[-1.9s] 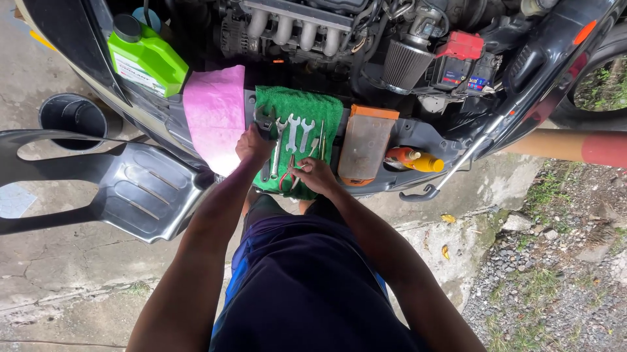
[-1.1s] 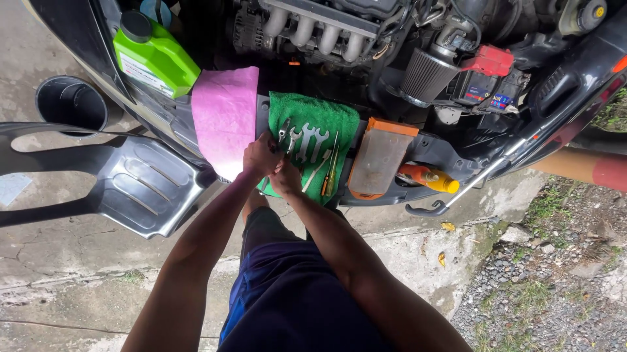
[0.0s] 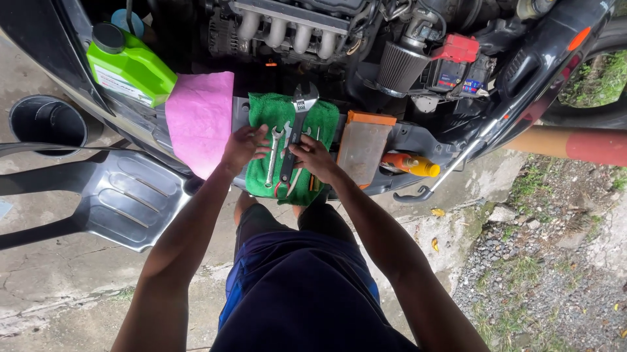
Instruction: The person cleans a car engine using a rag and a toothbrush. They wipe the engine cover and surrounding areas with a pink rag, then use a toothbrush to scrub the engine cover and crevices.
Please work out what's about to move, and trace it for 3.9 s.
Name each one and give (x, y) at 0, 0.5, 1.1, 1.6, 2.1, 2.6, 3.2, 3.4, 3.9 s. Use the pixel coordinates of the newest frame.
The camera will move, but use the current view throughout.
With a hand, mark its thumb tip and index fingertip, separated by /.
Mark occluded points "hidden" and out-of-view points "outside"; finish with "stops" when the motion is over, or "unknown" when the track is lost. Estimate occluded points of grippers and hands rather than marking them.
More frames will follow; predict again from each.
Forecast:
adjustable wrench with black handle: (296, 135) (306, 115) (312, 134) (304, 137) (303, 138) (294, 143) (286, 153) (292, 151) (295, 152)
left hand: (269, 124)/(263, 131) (317, 124)/(314, 123) (323, 133)/(326, 136) (313, 138)/(317, 141) (312, 139)/(315, 143) (305, 143)/(306, 150) (298, 152)/(299, 157) (303, 147)/(305, 156) (303, 148)/(306, 158)
right hand: (290, 146)/(290, 135) (302, 148)/(311, 123) (323, 102)/(324, 106) (312, 108)/(316, 110) (310, 113)/(315, 114) (306, 117)/(306, 119) (293, 126)/(297, 129) (298, 126)/(305, 125) (304, 125)/(310, 131)

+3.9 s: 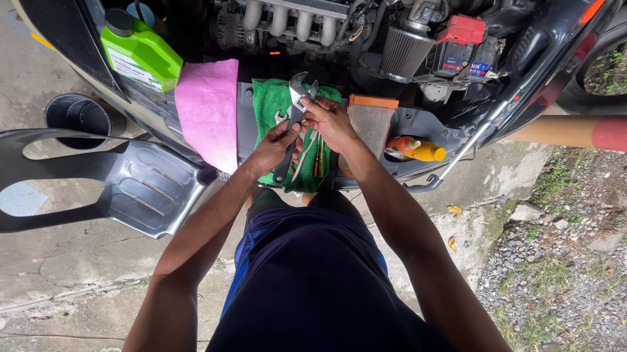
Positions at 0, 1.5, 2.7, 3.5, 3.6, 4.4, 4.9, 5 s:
adjustable wrench with black handle: (292, 127) (276, 129) (263, 130) hidden hidden (267, 136) stops
left hand: (301, 124)/(304, 135) (281, 121)/(285, 134) (267, 136)/(263, 138) (264, 132)/(262, 128) (264, 134)/(261, 139) (247, 75)/(229, 48) (288, 61)/(285, 47) (295, 63)/(290, 44)
right hand: (299, 98)/(305, 105) (275, 102)/(283, 104) (257, 106)/(271, 105) (66, 131)/(43, 82) outside (269, 35)/(281, 23) (334, 63)/(355, 44) (341, 69)/(356, 50)

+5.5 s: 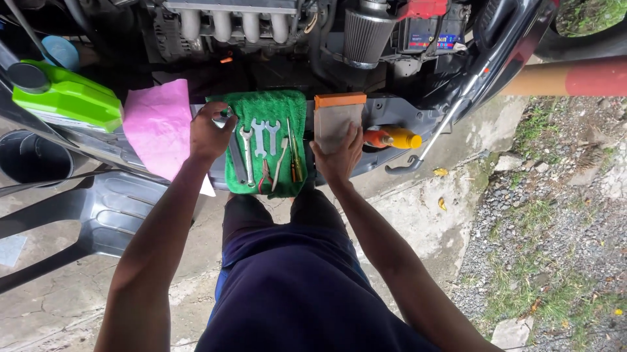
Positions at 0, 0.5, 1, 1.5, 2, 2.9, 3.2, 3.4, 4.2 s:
stained dark pink rag: hidden hidden (13, 194) (31, 199) (58, 191) (28, 205) (55, 195) (70, 183) (105, 166)
left hand: (234, 119)/(227, 108) (248, 127)/(242, 115) (209, 152)/(203, 139) (61, 186)/(63, 186) (98, 170)/(105, 168) (34, 190)/(62, 175) (51, 167)/(81, 161) (43, 174)/(71, 172) (105, 154)/(111, 149)
right hand: (310, 142)/(354, 122) (306, 168)/(349, 139) (312, 147)/(359, 126) (297, 148)/(334, 121) (76, 198)/(73, 146) (51, 179)/(65, 162) (102, 165)/(113, 168) (117, 131)/(117, 124) (144, 115)/(137, 105)

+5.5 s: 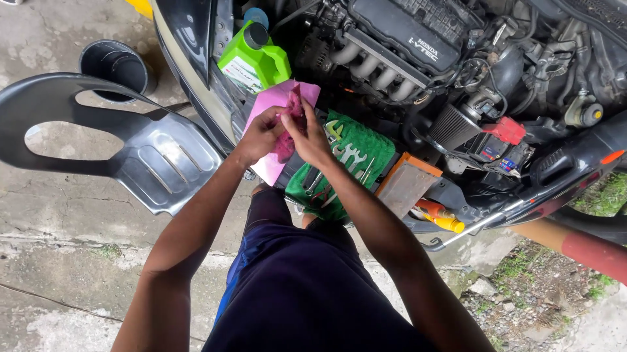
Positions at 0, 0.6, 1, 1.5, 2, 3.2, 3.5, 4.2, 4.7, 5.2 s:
stained dark pink rag: (287, 127) (377, 100) (344, 91) (339, 82) (342, 82) (339, 84) (341, 87) (346, 90) (344, 91) (340, 92)
oil dipstick with orange handle: (349, 91) (349, 91) (349, 91) (349, 92) (347, 88) (344, 96) (347, 95) (360, 107) (362, 101) (372, 105)
left hand: (295, 118)/(298, 111) (329, 99)/(326, 101) (337, 70)/(339, 76) (328, 62)/(330, 74) (342, 64)/(332, 71) (332, 66)/(329, 74) (344, 69)/(333, 75) (348, 72)/(339, 80) (342, 73)/(335, 81) (339, 74)/(330, 82)
right hand: (280, 114)/(297, 96) (381, 107)/(379, 113) (356, 130)/(359, 118) (347, 91)/(350, 80) (345, 94)/(345, 82) (342, 98)/(343, 92) (343, 97)/(341, 95) (359, 103)/(356, 112) (374, 116)/(373, 130) (391, 125)/(386, 142)

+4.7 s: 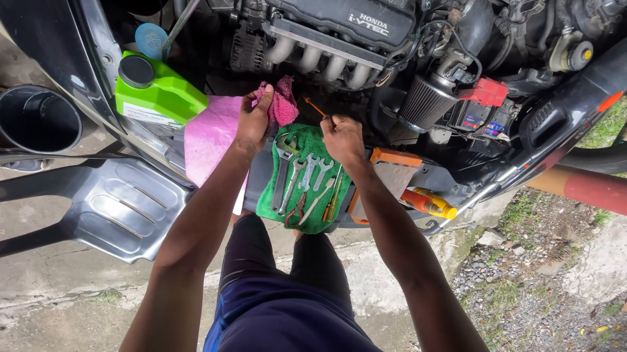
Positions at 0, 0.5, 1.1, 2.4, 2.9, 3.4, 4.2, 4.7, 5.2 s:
stained dark pink rag: (281, 102) (277, 104) (275, 112) (282, 143) (292, 152) (293, 141) (292, 142) (305, 139) (341, 123)
oil dipstick with orange handle: (311, 103) (320, 110) (363, 139) (578, 171) (573, 180) (568, 189) (550, 168) (481, 135) (383, 112)
left hand: (272, 82)/(268, 91) (268, 85)/(263, 94) (266, 93)/(262, 101) (262, 130)/(268, 129) (277, 129)/(280, 140) (273, 126)/(279, 128) (273, 129)/(279, 129) (281, 127)/(290, 133) (313, 110)/(324, 109)
right hand: (326, 120)/(329, 136) (345, 132)/(344, 153) (428, 174)/(425, 189) outside unknown

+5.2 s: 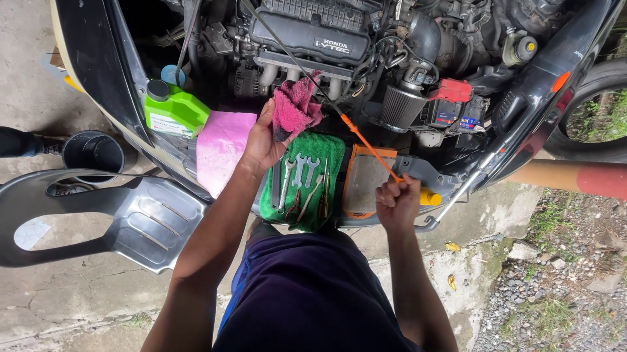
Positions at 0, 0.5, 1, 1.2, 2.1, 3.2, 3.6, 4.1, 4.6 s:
stained dark pink rag: (295, 108) (293, 99) (297, 97) (298, 99) (312, 97) (327, 89) (311, 87) (309, 97) (308, 100)
oil dipstick with orange handle: (325, 97) (310, 89) (301, 106) (298, 109) (320, 134) (376, 186) (428, 164) (333, 110) (327, 109)
left hand: (272, 99)/(280, 98) (277, 96)/(279, 87) (281, 98)/(285, 91) (281, 99)/(288, 95) (297, 87)/(300, 86) (315, 89)/(316, 81) (303, 88)/(304, 77) (303, 91)/(305, 83) (299, 88)/(301, 89)
right hand: (404, 176)/(405, 191) (385, 173)/(383, 192) (354, 181)/(354, 198) (347, 184)/(348, 201) (373, 224)/(371, 240) (451, 288)/(438, 296) (496, 284)/(495, 311) (375, 200)/(369, 210) (348, 202)/(357, 218)

